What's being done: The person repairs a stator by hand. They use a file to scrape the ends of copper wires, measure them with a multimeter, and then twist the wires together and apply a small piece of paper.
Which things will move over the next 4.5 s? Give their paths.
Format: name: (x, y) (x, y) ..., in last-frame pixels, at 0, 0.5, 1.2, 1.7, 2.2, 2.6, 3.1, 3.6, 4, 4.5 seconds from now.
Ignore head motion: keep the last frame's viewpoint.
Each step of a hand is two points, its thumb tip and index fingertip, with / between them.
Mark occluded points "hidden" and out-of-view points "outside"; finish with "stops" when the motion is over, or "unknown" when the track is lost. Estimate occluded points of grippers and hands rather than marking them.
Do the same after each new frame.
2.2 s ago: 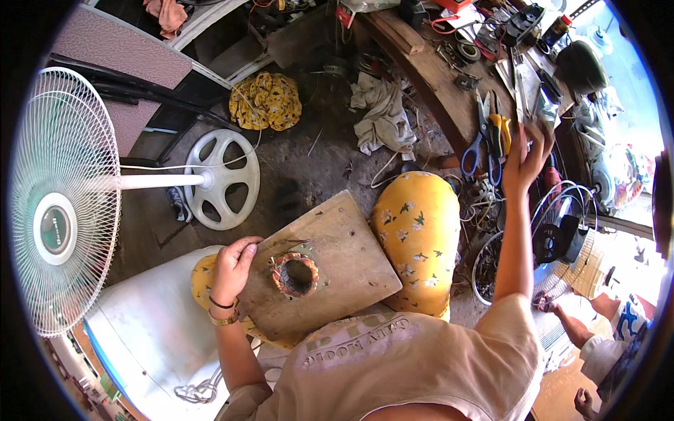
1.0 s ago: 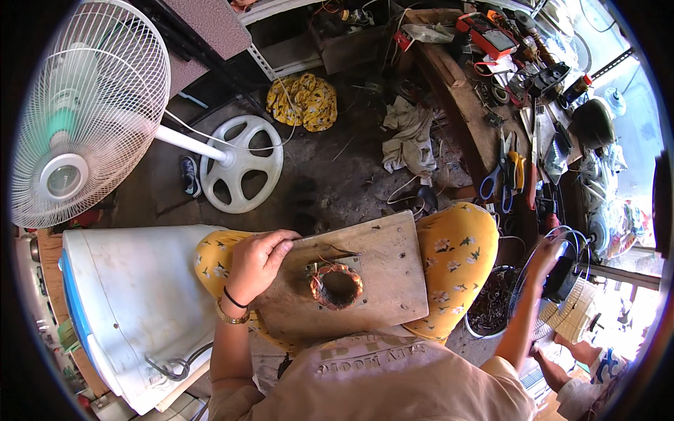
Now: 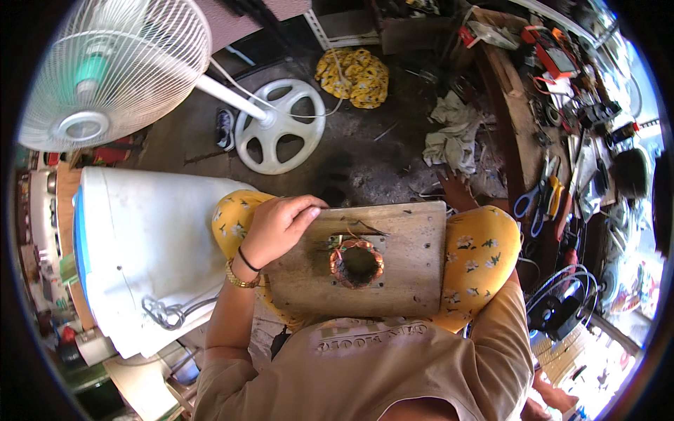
wooden board: (356, 261) (345, 271) (327, 283) stops
beige cable with colored wires: hidden (467, 108) (326, 110) (316, 122) (310, 129) (311, 139) (316, 156) (311, 159) (315, 159) (317, 168)
left hand: (316, 209)/(320, 206) (332, 202)/(334, 197) (363, 90)/(368, 80) (327, 122)/(340, 114) (327, 122)/(338, 109) (344, 126)/(339, 114) (342, 125)/(336, 127) (333, 129)/(336, 128) (332, 135)/(333, 137) (336, 133)/(337, 137)
right hand: (444, 178)/(445, 170) (480, 127)/(475, 118) (416, 89)/(405, 88) (395, 105)/(378, 89) (376, 111)/(368, 96) (358, 112)/(360, 113) (356, 123)/(359, 120) (362, 134)/(342, 119) (353, 132)/(358, 132) (358, 134)/(361, 126)

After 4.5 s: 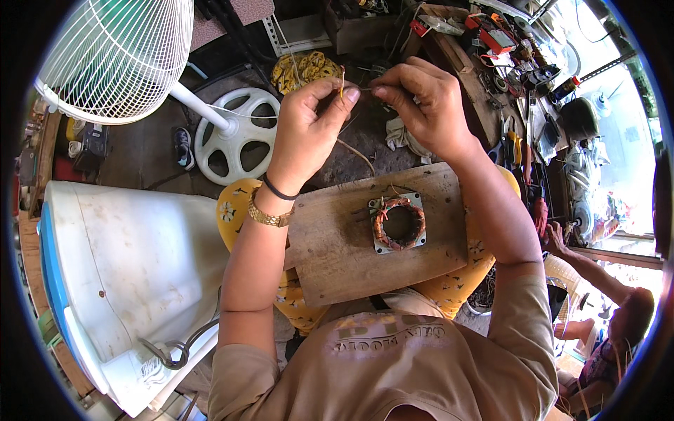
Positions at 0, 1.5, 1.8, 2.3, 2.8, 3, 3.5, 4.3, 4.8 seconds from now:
beige cable with colored wires: (336, 131) (369, 168) (377, 175) (378, 175) (377, 179) (377, 179) (376, 178) (376, 182) (379, 183)
left hand: (356, 94)/(352, 101) (390, 169)/(388, 166) (394, 173)/(394, 175) (395, 172)/(396, 174) (392, 171)/(384, 172) (388, 172)/(384, 169) (394, 176)/(392, 171) (388, 176)/(382, 174) (383, 181)/(390, 174)
right hand: (376, 94)/(380, 85) (410, 165)/(409, 155) (411, 168)/(412, 159) (407, 172)/(408, 168) (408, 187)/(410, 179) (413, 180)/(414, 172) (408, 172)/(410, 166) (409, 186)/(413, 180) (409, 177)/(410, 166)

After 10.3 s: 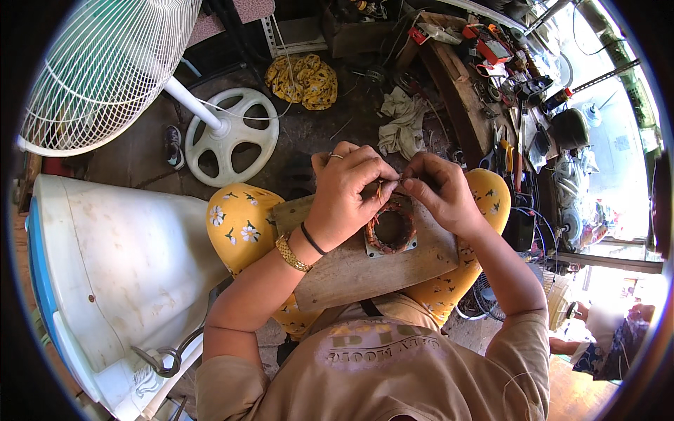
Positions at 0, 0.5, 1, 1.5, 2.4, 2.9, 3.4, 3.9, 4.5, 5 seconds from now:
right hand: (403, 187)/(404, 179) (416, 189)/(412, 173) (409, 183)/(406, 178) (415, 187)/(407, 172) (414, 189)/(412, 172) (408, 183)/(404, 181) (412, 186)/(409, 178) (420, 184)/(417, 172) (412, 185)/(414, 180) (415, 184)/(417, 184)

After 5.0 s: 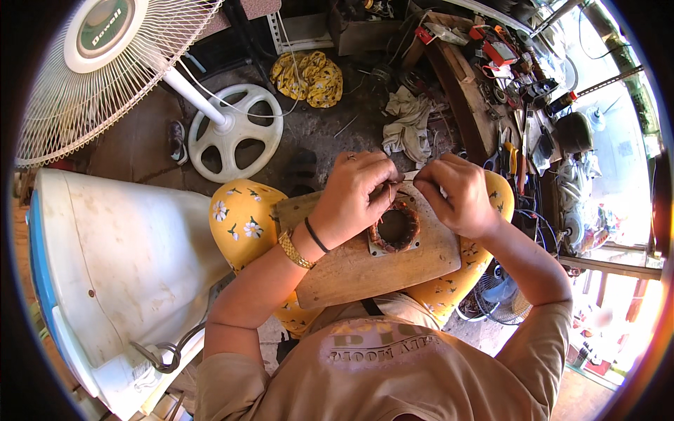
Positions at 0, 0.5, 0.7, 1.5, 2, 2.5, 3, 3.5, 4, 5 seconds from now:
beige cable with colored wires: (385, 191) (382, 188) (385, 187) (385, 187) (374, 187) (374, 190) (363, 192) (360, 190) (365, 193) (358, 194)
blue-handled scissors: (498, 156) (498, 156) (498, 156) (498, 156) (498, 156) (502, 154) (496, 152) (529, 186) (422, 216) (520, 160)
left hand: (393, 185)/(390, 182) (391, 188)/(389, 184) (392, 185)/(389, 181) (386, 184)/(387, 181) (387, 182)/(395, 171) (383, 188)/(391, 179) (378, 188)/(385, 181) (378, 185)/(378, 180) stops
right hand: (420, 183)/(422, 183) (417, 189)/(420, 170) (410, 187)/(414, 175) (407, 177)/(410, 187) (492, 165)/(512, 156) (495, 159)/(514, 155) (486, 169)/(504, 157) (519, 228)/(505, 189) (430, 278)/(423, 231) (513, 184)/(520, 158)

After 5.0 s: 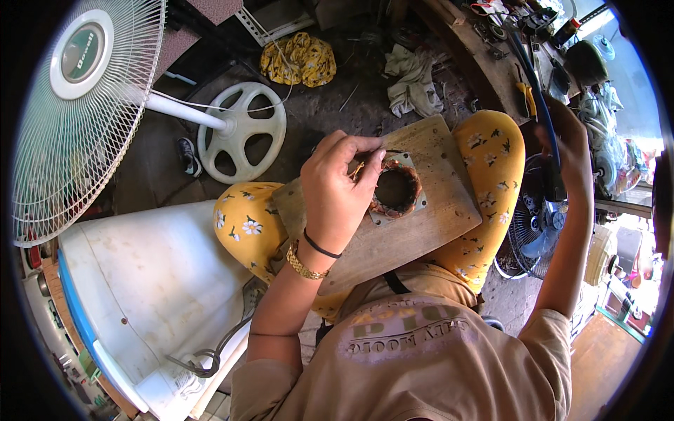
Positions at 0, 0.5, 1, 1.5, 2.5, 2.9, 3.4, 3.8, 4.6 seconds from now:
wooden board: (379, 204) (379, 204) (379, 204) (379, 204) (379, 204) (385, 208) (383, 215) (384, 205) (393, 208)
beige cable with colored wires: (355, 169) (364, 167) (363, 164) (368, 153) (303, 147) (313, 270) (314, 289) stops
blue-handled scissors: (537, 100) (515, 89) (524, 96) stops
left hand: (374, 151)/(372, 145) (383, 152)/(379, 149) (377, 150)/(369, 145) (363, 177)/(367, 129) (276, 122)/(284, 113) (310, 251)/(302, 215) (274, 153)/(252, 157) (292, 165)/(276, 165) (319, 198)/(308, 174)
right hand: (535, 129)/(537, 98) (523, 108)/(526, 86) (418, 142)/(417, 122) (403, 139)/(402, 123) (406, 146)/(408, 137) (399, 163)/(399, 154) (396, 171)/(391, 161) (397, 171)/(392, 159) (434, 146)/(430, 131)

